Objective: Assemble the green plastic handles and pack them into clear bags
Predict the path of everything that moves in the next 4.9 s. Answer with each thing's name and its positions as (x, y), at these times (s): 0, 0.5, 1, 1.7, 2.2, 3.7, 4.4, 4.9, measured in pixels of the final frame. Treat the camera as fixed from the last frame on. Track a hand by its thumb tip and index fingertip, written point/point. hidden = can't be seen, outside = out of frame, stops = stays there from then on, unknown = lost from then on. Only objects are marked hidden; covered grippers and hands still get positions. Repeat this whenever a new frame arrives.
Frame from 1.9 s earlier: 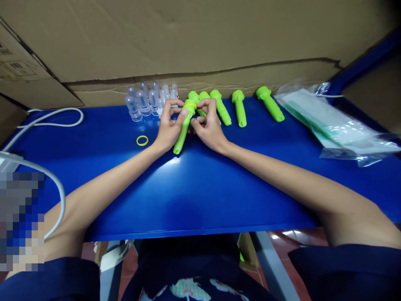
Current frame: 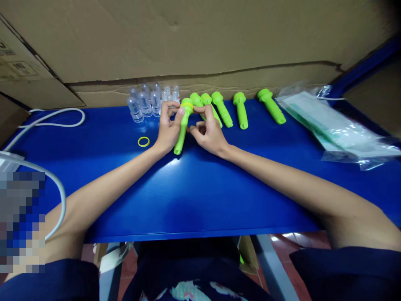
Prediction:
green plastic handle: (183, 126) (184, 125) (184, 126) (184, 127) (185, 126) (199, 87) (198, 100) (203, 100)
yellow rubber ring: (187, 106) (187, 104) (188, 106) (188, 107) (189, 107) (191, 113) hidden hidden
left hand: (185, 108)/(180, 107) (187, 107)/(182, 105) (186, 108)/(184, 104) (187, 109)/(186, 105) (186, 109)/(184, 106) (189, 108)/(182, 112) (193, 109)/(192, 106) (189, 105)/(194, 102)
right hand: (186, 126)/(190, 110) (185, 124)/(190, 103) (187, 123)/(190, 107) (186, 124)/(190, 106) (187, 123)/(193, 105) (185, 119)/(188, 114) (198, 105)/(190, 126) (196, 111)/(192, 132)

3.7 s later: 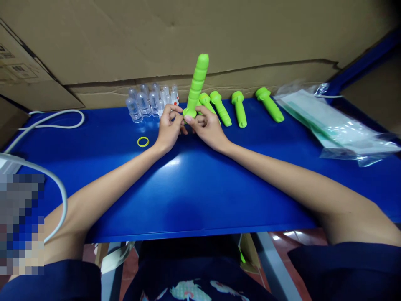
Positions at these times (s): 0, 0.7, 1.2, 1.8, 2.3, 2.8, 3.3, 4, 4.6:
green plastic handle: (197, 86) (196, 98) (202, 97) (180, 127) (212, 96) (232, 107) (229, 107) stops
green plastic handle: (270, 105) (270, 105) (270, 105) (270, 105) (270, 105) (270, 105) (272, 109) (266, 92) (200, 119)
yellow rubber ring: (143, 141) (143, 141) (143, 141) (143, 141) (143, 141) (143, 141) (143, 141) (142, 142) (154, 134)
yellow rubber ring: (190, 113) hidden hidden hidden (214, 89) hidden hidden hidden hidden
left hand: (188, 107)/(181, 112) (192, 108)/(190, 105) (188, 104)/(192, 101) (180, 111)/(187, 122) (177, 99)/(189, 112) (180, 102)/(190, 115) (179, 128)/(175, 128) (146, 146)/(144, 136) (156, 135)/(158, 133)
right hand: (184, 119)/(187, 114) (197, 105)/(189, 125) (195, 110)/(191, 132) (177, 134)/(174, 126) (206, 101)/(215, 83) (223, 97)/(235, 90) (258, 87)/(265, 83) (266, 101)/(270, 87) (187, 113)/(193, 97)

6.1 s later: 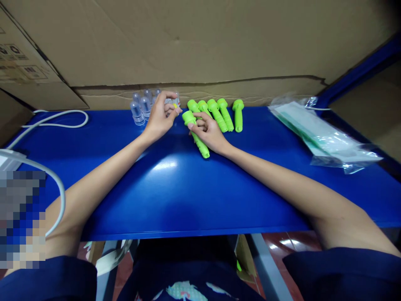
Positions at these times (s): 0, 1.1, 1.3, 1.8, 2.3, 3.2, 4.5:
yellow rubber ring: (175, 107) (187, 115) (186, 116) (183, 116) (180, 116) (181, 113) (187, 115)
left hand: (185, 110)/(178, 98) (187, 119)/(187, 104) (188, 121)/(188, 107) (188, 117)/(184, 109) (183, 110)/(180, 110) (183, 109)/(182, 107) (187, 116)/(187, 116)

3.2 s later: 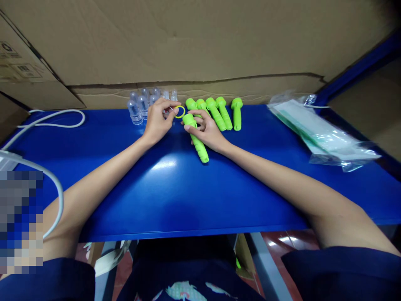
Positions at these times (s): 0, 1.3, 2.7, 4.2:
left hand: (181, 108)/(181, 105) (186, 115)/(185, 115) (191, 116)/(186, 114) (190, 116)/(184, 113)
right hand: (181, 129)/(188, 115) (185, 125)/(186, 112) (187, 122)/(184, 114) (188, 122)/(185, 110)

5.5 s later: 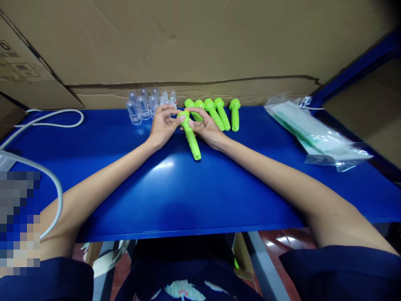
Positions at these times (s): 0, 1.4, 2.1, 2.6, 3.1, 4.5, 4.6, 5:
right hand: (186, 123)/(184, 110) (186, 123)/(185, 114) (186, 121)/(188, 112) (181, 131)/(184, 113) stops

